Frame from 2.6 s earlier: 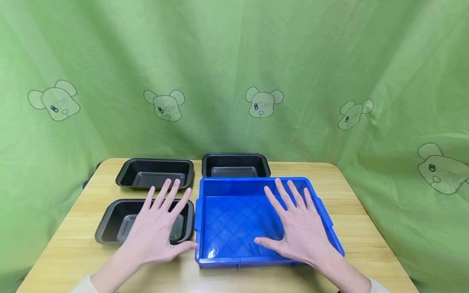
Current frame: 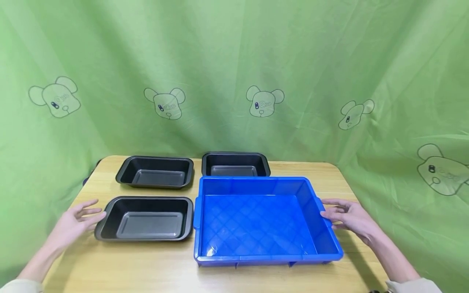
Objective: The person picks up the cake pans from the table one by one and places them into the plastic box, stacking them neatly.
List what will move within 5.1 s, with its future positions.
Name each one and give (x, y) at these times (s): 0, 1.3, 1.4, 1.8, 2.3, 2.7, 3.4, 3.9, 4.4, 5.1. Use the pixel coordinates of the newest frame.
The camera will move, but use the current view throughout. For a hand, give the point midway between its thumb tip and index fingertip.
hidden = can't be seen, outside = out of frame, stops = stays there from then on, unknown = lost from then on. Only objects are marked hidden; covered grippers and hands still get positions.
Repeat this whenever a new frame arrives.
black rectangular cake pan: (145, 218) (145, 218) (145, 218) (144, 219) (139, 221) (137, 219) (139, 205) (155, 194) (181, 192) (214, 191)
left hand: (115, 205) (125, 206) (125, 207) (125, 211) (117, 211) (113, 211) (112, 197) (129, 185) (153, 179) (185, 180)

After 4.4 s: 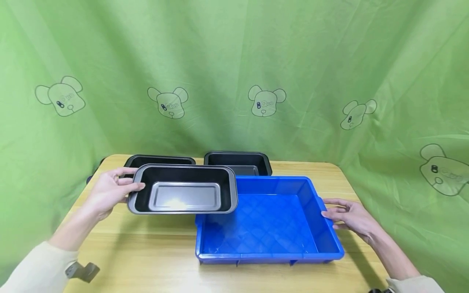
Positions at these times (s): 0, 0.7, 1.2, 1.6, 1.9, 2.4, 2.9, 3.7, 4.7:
black rectangular cake pan: (183, 190) (216, 189) (233, 191) (249, 195) (258, 198) (264, 202) (270, 212) (273, 218) (273, 218)
left hand: (156, 178) (187, 179) (204, 181) (219, 185) (229, 188) (238, 192) (245, 199) (246, 208) (233, 194)

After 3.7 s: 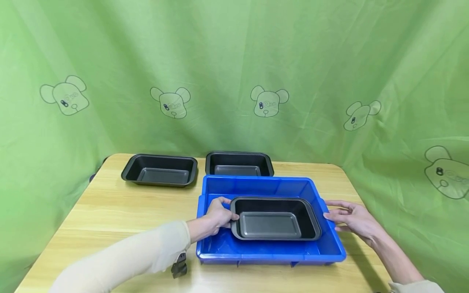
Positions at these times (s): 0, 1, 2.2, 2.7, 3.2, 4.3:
left hand: (248, 209) (235, 194) (176, 162) (157, 158) (138, 161) (145, 164)

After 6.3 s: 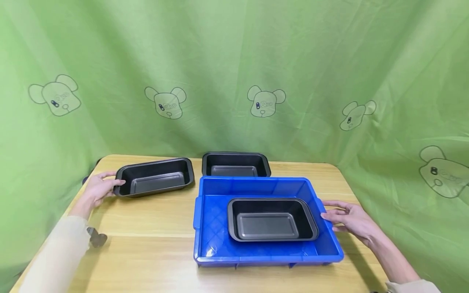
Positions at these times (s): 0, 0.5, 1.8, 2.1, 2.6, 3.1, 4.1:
black rectangular cake pan: (154, 177) (155, 178) (153, 170) (155, 167) (164, 163) (179, 164) (224, 177)
left hand: (136, 177) (134, 179) (130, 173) (131, 170) (138, 167) (152, 167) (195, 175)

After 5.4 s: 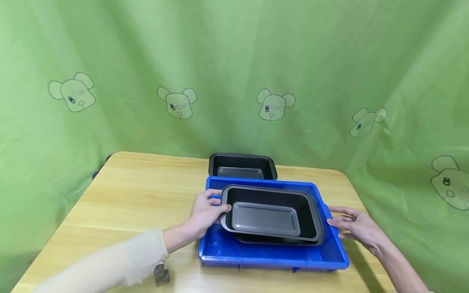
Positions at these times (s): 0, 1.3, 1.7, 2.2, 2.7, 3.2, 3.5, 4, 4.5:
black rectangular cake pan: (270, 212) (277, 220) stops
left hand: (239, 199) (251, 206) (249, 206) (247, 209) (238, 193) (221, 168) (212, 161) (208, 161) (216, 160)

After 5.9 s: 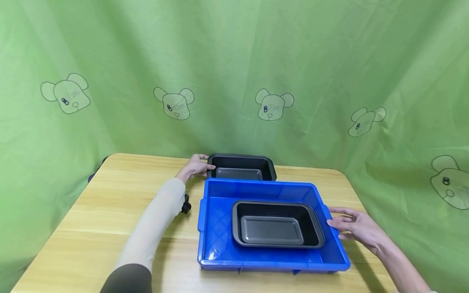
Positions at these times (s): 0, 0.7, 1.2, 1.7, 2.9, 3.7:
black rectangular cake pan: (241, 168) (237, 167) (234, 163) (235, 155) (251, 164) (265, 201)
left hand: (224, 163) (220, 162) (216, 159) (214, 152) (221, 158) (234, 185)

